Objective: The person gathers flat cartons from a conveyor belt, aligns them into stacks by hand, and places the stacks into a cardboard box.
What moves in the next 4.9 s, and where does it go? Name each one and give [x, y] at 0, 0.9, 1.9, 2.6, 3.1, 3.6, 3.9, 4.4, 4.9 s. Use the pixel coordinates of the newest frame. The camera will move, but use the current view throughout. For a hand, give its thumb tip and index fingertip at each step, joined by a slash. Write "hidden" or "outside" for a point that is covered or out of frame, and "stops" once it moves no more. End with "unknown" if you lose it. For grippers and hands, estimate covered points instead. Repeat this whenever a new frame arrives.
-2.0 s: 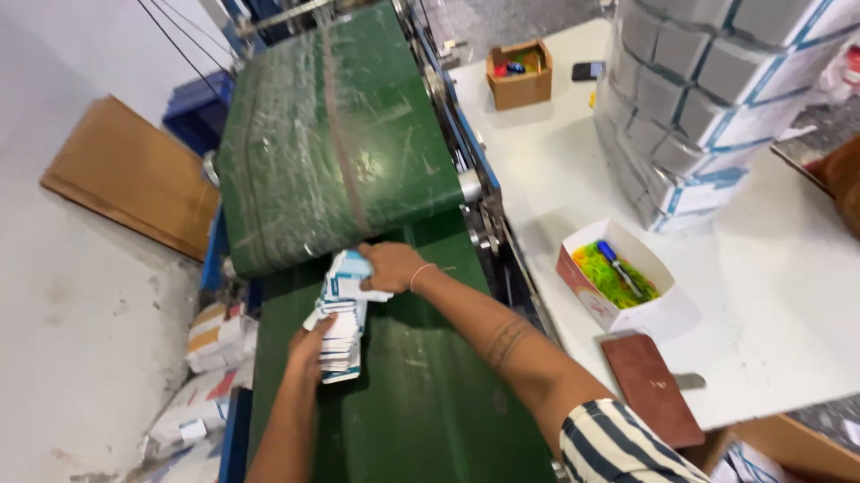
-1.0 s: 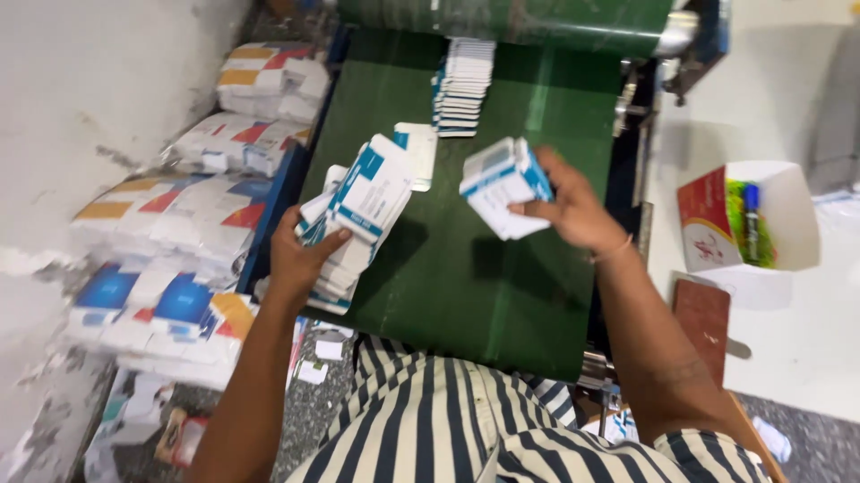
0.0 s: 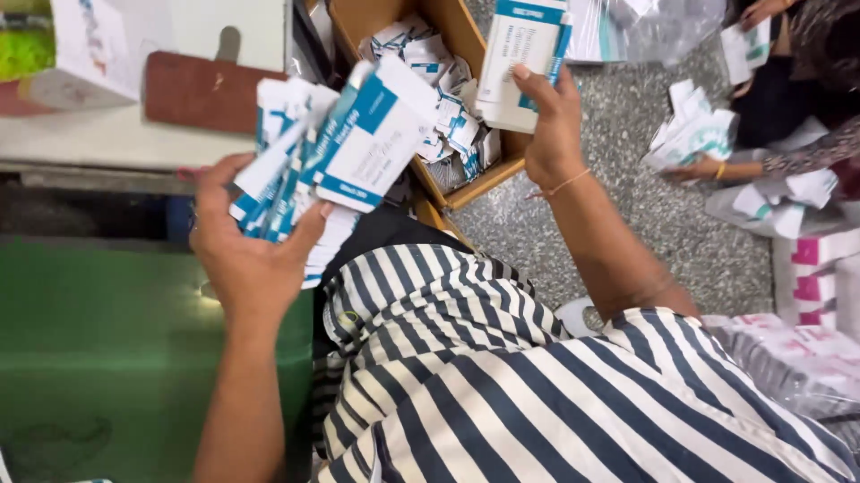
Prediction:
large bunch of white and teal flat cartons: [336, 154] [395, 128] [422, 152] [489, 111] hidden hidden hidden hidden hidden
small bunch of white and teal flat cartons: [524, 60] [484, 141] hidden hidden hidden hidden hidden hidden hidden
single white and teal flat carton: [31, 472] [31, 472] [31, 472] [31, 472] [31, 472] [31, 472] [31, 472] [128, 400] [116, 315]
left hand: [324, 201]/[248, 160] [384, 168]/[337, 128] [422, 175]/[379, 146] [434, 217]/[420, 185] [435, 234]/[425, 198] [301, 345]/[299, 326] outside outside outside
right hand: [521, 73]/[526, 50] [474, 154]/[502, 146] [426, 145]/[432, 123] [483, 132]/[514, 115] [475, 154]/[473, 140] [324, 189]/[324, 183] [251, 342]/[244, 343] outside/[81, 460] [55, 451]/outside

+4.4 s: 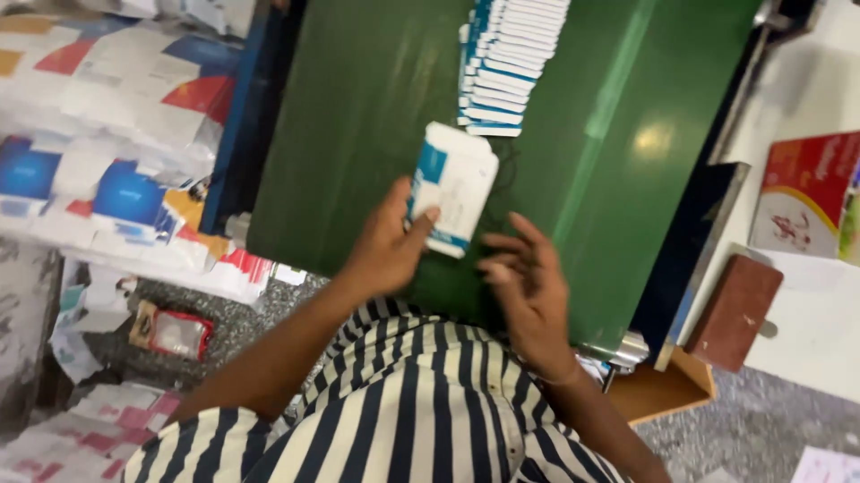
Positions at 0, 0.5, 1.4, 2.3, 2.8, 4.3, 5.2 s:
single white and teal flat carton: [451, 188] [509, 163] hidden hidden hidden hidden hidden
stack of white and teal flat cartons: [508, 64] [508, 64] [434, 89] [521, 282] [520, 307] [527, 357] [553, 328]
left hand: [435, 211]/[431, 192] [410, 141]/[388, 98] [438, 47]/[431, 46] [479, 237]/[500, 166] [483, 238]/[486, 187] [491, 306]/[492, 303] [441, 259]/[438, 276]
right hand: [495, 268]/[515, 217] [496, 190]/[530, 143] [475, 151]/[488, 120] [491, 251]/[523, 194] [494, 268]/[504, 212] [534, 370]/[489, 311] [553, 323]/[525, 279]

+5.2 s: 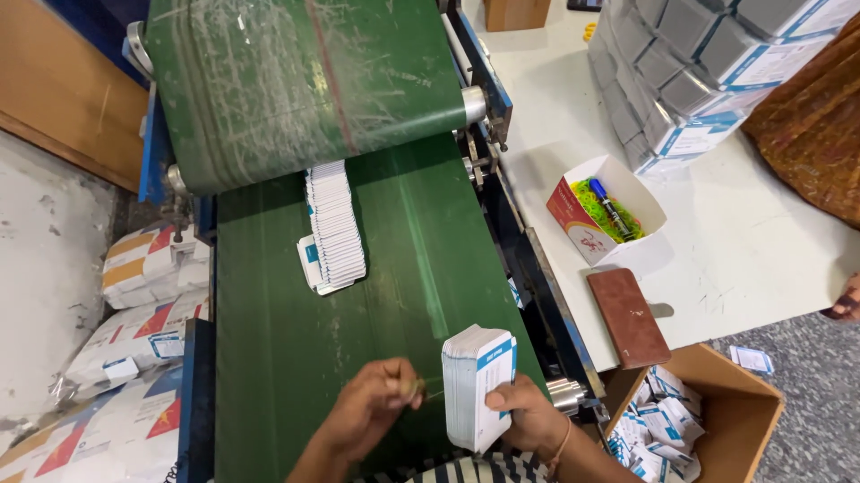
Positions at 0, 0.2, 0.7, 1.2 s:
green rubber band: [431, 388] [384, 351] hidden hidden
left hand: [383, 371]/[385, 386] [329, 351]/[355, 339] [441, 395]/[462, 373] [453, 411]/[441, 407]
right hand: [493, 398]/[463, 374] [483, 408]/[466, 365] [454, 409]/[452, 377] [473, 373]/[458, 363]

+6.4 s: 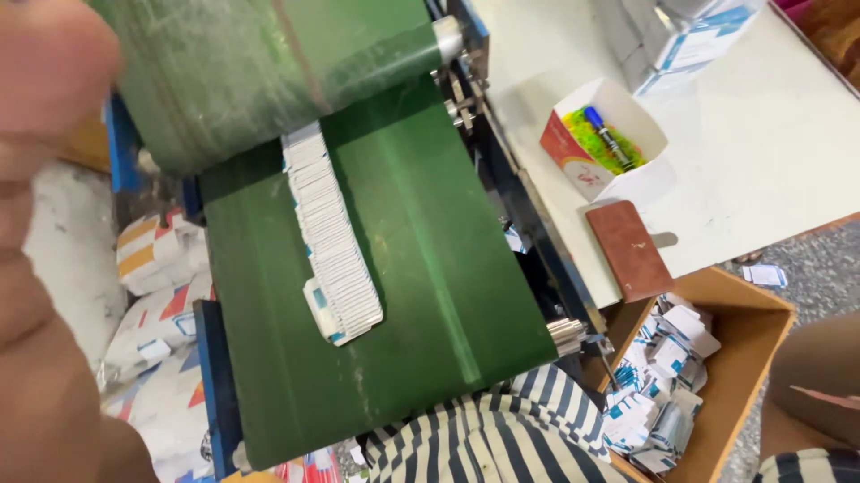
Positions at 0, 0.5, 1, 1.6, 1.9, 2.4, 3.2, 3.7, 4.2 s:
stack of white and teal flat cartons: [339, 275] [339, 275] [339, 275] [339, 275] [353, 243] [351, 241] [345, 223] [323, 195] [350, 205]

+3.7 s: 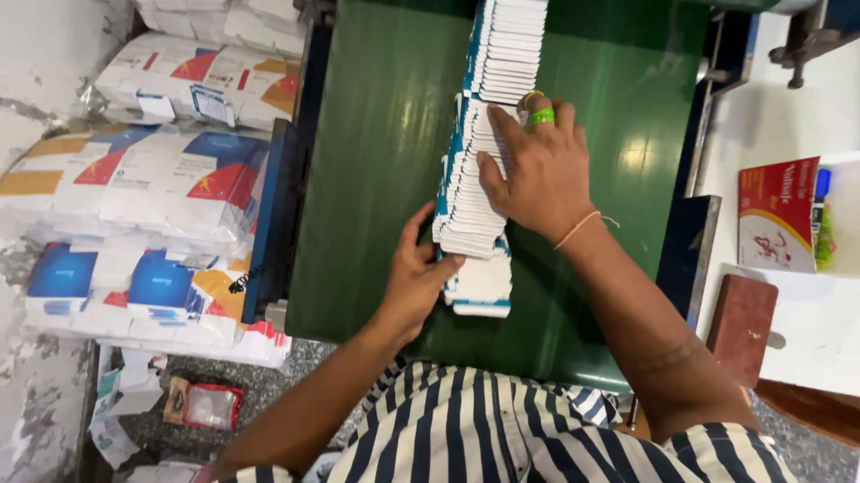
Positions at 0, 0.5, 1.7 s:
stack of white and teal flat cartons: [473, 208] [500, 227] [792, 276]
left hand: [460, 258]/[431, 206] [470, 195]/[448, 161] [637, 193]/[674, 113]
right hand: [483, 156]/[494, 104] [486, 182]/[490, 141] [653, 209]/[698, 166]

